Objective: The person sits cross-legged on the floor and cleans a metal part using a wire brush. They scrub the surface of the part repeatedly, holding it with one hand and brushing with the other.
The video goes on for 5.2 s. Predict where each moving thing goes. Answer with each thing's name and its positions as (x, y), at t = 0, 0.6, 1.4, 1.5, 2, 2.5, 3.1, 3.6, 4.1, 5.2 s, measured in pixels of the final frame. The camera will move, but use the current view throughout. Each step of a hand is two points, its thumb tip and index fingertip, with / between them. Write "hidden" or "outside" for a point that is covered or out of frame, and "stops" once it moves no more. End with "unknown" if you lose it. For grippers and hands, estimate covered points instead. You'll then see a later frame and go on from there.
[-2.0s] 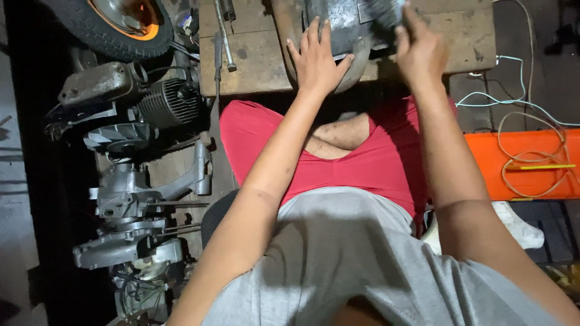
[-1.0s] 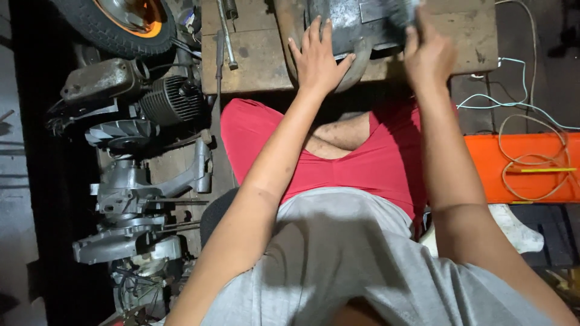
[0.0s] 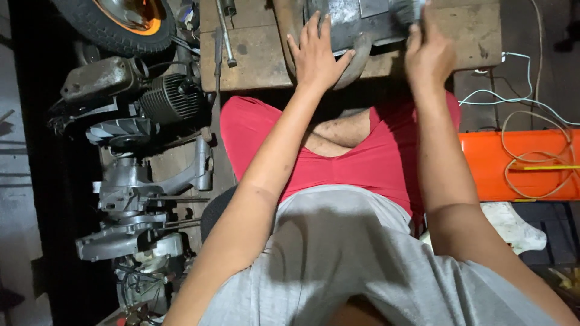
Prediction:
wire brush: (413, 11) (408, 15) (411, 15) (390, 16) (419, 16) (392, 16) (412, 15) (392, 16) (390, 18) (387, 20)
right hand: (414, 32)/(423, 8) (412, 33)/(421, 8) (413, 38)/(421, 14) (405, 42)/(411, 16) (418, 35)/(429, 12) (403, 40)/(409, 15) (411, 35)/(422, 10) (406, 43)/(410, 16) (395, 44)/(402, 19) (389, 48)/(396, 27)

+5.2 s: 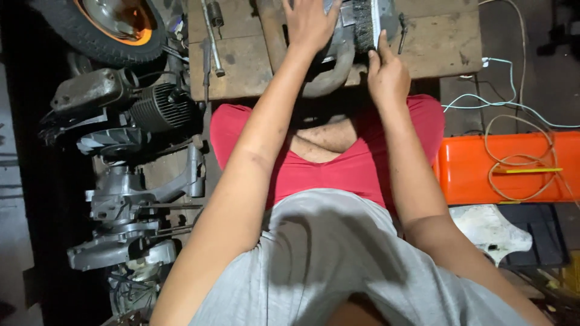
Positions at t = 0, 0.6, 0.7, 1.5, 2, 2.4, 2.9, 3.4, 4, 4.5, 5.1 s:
wire brush: (372, 27) (372, 19) (374, 18) (392, 16) (392, 15) (388, 15) (401, 19) (402, 14) (408, 20) (398, 20) (405, 21)
right hand: (374, 54)/(381, 34) (380, 53)/(385, 27) (380, 55)/(386, 27) (391, 51)/(402, 23) (396, 50)/(406, 21) (396, 49)/(406, 21) (401, 55)/(411, 28) (402, 53)/(412, 26) (404, 52)/(416, 27) (401, 55)/(412, 28) (402, 55)/(413, 31)

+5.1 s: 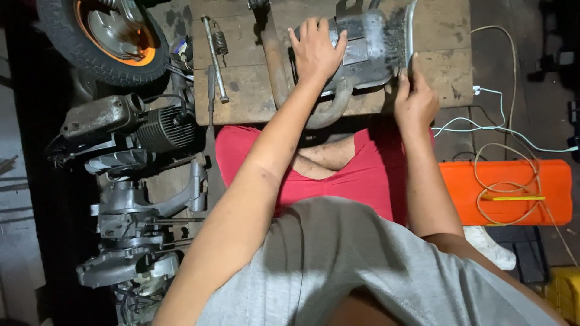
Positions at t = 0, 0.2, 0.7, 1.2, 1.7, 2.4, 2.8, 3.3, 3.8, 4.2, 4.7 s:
wire brush: (405, 47) (383, 50) (400, 53) (397, 51) (400, 50) (386, 53) (406, 47) (397, 45) (380, 53) (390, 51) (404, 47)
right hand: (403, 79)/(414, 57) (394, 82)/(401, 59) (400, 85)/(410, 61) (398, 88)/(408, 65) (401, 85)/(409, 62) (394, 86)/(400, 63) (403, 81)/(413, 59) (400, 82)/(410, 59) (396, 85)/(401, 65) (397, 83)/(403, 63) (404, 82)/(413, 59)

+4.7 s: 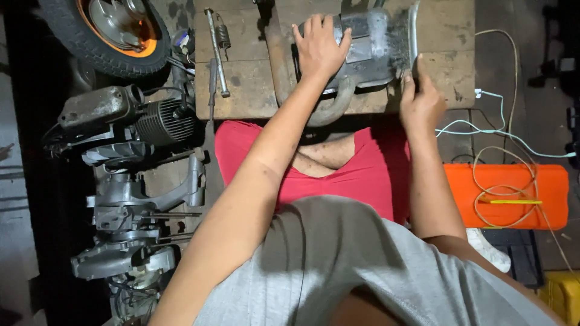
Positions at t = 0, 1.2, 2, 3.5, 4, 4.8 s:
wire brush: (409, 47) (386, 50) (394, 49) (397, 46) (384, 52) (419, 46)
right hand: (408, 82)/(418, 60) (398, 83)/(406, 61) (401, 80)/(409, 60) (401, 79)/(410, 57) (395, 85)/(400, 64) (417, 81)/(428, 59)

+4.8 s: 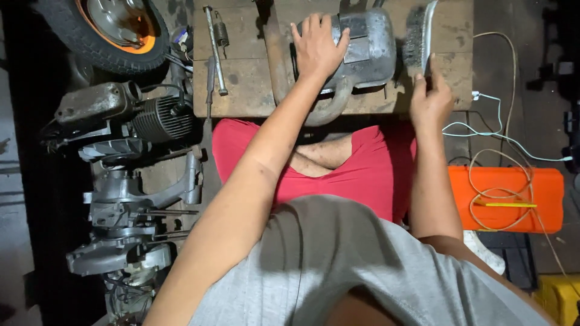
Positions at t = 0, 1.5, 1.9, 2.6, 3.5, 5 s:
wire brush: (422, 45) (398, 41) (401, 46) (392, 39) (395, 56) (394, 41)
left hand: (346, 31)/(327, 19) (348, 38)/(321, 10) (350, 41)/(322, 20) (351, 43)/(319, 20) stops
right hand: (420, 81)/(431, 59) (403, 61)/(409, 38) (405, 81)/(412, 58) (399, 72)/(405, 46) (404, 87)/(409, 65) (403, 74)/(408, 52)

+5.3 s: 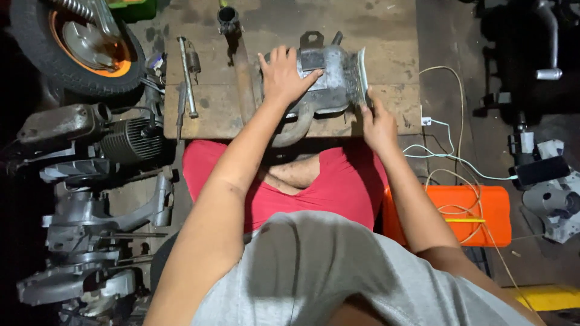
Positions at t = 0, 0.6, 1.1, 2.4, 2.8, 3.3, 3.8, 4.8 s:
wire brush: (359, 81) (355, 72) (356, 81) (355, 67) (356, 80) (360, 84) (363, 86) (363, 69)
right hand: (365, 109)/(370, 89) (362, 103)/(367, 83) (361, 109)/(366, 91) (362, 96)/(365, 77) (362, 106)/(366, 89) (365, 111)/(371, 94) (367, 113)/(374, 96) (368, 96)/(373, 79)

